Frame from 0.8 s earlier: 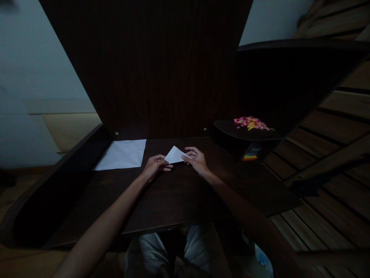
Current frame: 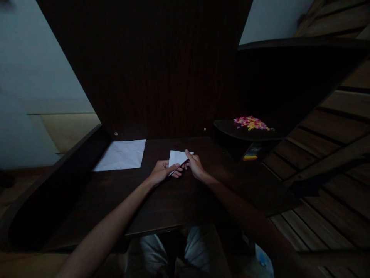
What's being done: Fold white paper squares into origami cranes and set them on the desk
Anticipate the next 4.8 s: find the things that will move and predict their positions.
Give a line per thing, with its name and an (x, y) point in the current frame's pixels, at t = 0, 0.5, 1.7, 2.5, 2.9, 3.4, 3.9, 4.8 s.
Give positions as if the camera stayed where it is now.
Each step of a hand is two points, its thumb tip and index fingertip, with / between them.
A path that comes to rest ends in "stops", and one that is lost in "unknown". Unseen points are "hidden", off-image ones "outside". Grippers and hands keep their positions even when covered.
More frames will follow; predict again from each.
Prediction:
folded white origami paper: (176, 158) (177, 157) (175, 156) (176, 151) (176, 152) (174, 154) (176, 156) (175, 158)
left hand: (181, 165)/(181, 167) (180, 165)/(176, 156) (178, 165)/(174, 154) (170, 158)/(166, 152) (171, 159)/(169, 153) (166, 154)/(167, 154) (171, 161)/(167, 150) (171, 163)/(168, 154)
right hand: (185, 151)/(183, 161) (188, 150)/(182, 156) (184, 153)/(182, 160) (187, 151)/(185, 152) (189, 149)/(187, 150) (183, 159)/(183, 154) (182, 158)/(181, 150) (182, 161)/(179, 153)

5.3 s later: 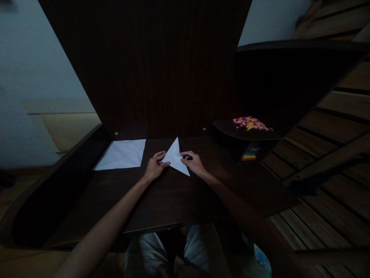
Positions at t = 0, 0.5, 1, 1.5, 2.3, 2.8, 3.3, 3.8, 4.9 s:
folded white origami paper: (175, 158) (177, 161) (178, 159) (177, 159) (177, 163) (178, 161) (178, 161) (171, 160) (172, 167)
left hand: (171, 163)/(168, 154) (172, 167)/(172, 155) (171, 168)/(172, 155) (168, 166)/(174, 160) (175, 174)/(174, 161) (174, 174)/(174, 160) (174, 175)/(174, 157) (171, 162)/(169, 148) (166, 164)/(163, 154)
right hand: (182, 160)/(179, 156) (181, 161)/(182, 159) (182, 158)/(183, 157) (181, 166)/(178, 170) (182, 165)/(178, 162) (184, 160)/(183, 151) (185, 155)/(184, 150) (181, 161)/(176, 163) (181, 164)/(177, 161)

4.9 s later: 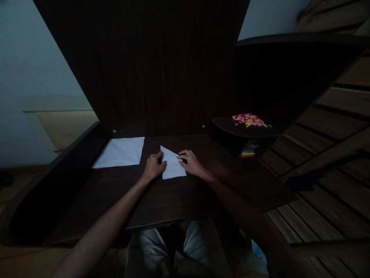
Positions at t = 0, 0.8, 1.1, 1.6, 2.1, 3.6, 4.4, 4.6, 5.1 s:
right hand: (180, 162)/(176, 159) (180, 162)/(177, 159) (179, 162)/(177, 160) (178, 165)/(177, 159) (177, 164)/(177, 158) (187, 157)/(180, 152) (178, 163)/(174, 156) (178, 163)/(173, 156) (179, 159)/(178, 154)

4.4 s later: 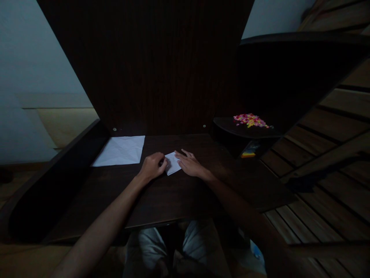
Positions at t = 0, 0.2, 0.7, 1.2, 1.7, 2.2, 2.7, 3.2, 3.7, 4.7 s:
left hand: (166, 160)/(165, 163) (171, 164)/(172, 156) (174, 173)/(172, 157) (171, 168)/(170, 157) (170, 168)/(174, 161) (175, 169)/(174, 165) (176, 174)/(178, 167) (170, 167)/(172, 166) (169, 164)/(166, 167) (167, 166)/(172, 166)
right hand: (178, 162)/(174, 156) (178, 162)/(174, 155) (179, 159)/(178, 153) (179, 161)/(176, 156) (185, 163)/(179, 158) (182, 158)/(178, 155) (181, 160)/(179, 160) (183, 162)/(186, 165) (179, 164)/(178, 158) (180, 165)/(179, 165)

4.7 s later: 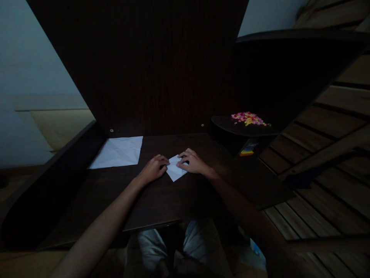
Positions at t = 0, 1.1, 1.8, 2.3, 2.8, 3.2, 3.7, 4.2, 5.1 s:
folded white origami paper: (176, 168) (176, 161) (176, 161) (176, 161) (175, 161) (175, 161) (174, 160) (175, 161) (171, 151)
left hand: (166, 166)/(171, 167) (174, 171)/(178, 166) (173, 169)/(177, 165) (173, 170)/(175, 160) (174, 170)/(174, 159) (173, 169)/(172, 155) (168, 167)/(170, 162) (176, 175)/(173, 155) (168, 157)/(170, 156)
right hand: (178, 165)/(178, 165) (178, 160)/(178, 156) (179, 162)/(175, 157) (175, 173)/(174, 156) (176, 166)/(177, 155) (181, 161)/(181, 159) (181, 161)/(179, 156) (181, 157)/(182, 148) (187, 148)/(182, 145)

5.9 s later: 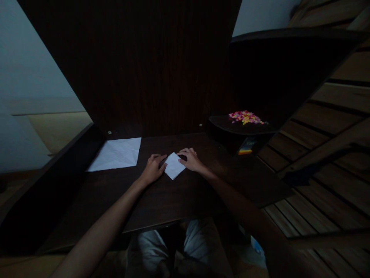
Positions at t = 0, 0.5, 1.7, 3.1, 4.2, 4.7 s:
left hand: (166, 164)/(168, 156) (166, 164)/(169, 156) (173, 170)/(173, 164) (176, 173)/(178, 169) (174, 169)/(174, 162) (173, 171)/(174, 163)
right hand: (179, 160)/(176, 156) (180, 160)/(177, 158) (178, 172)/(172, 163) (178, 162)/(175, 152) (178, 162)/(173, 161) (180, 168)/(172, 164)

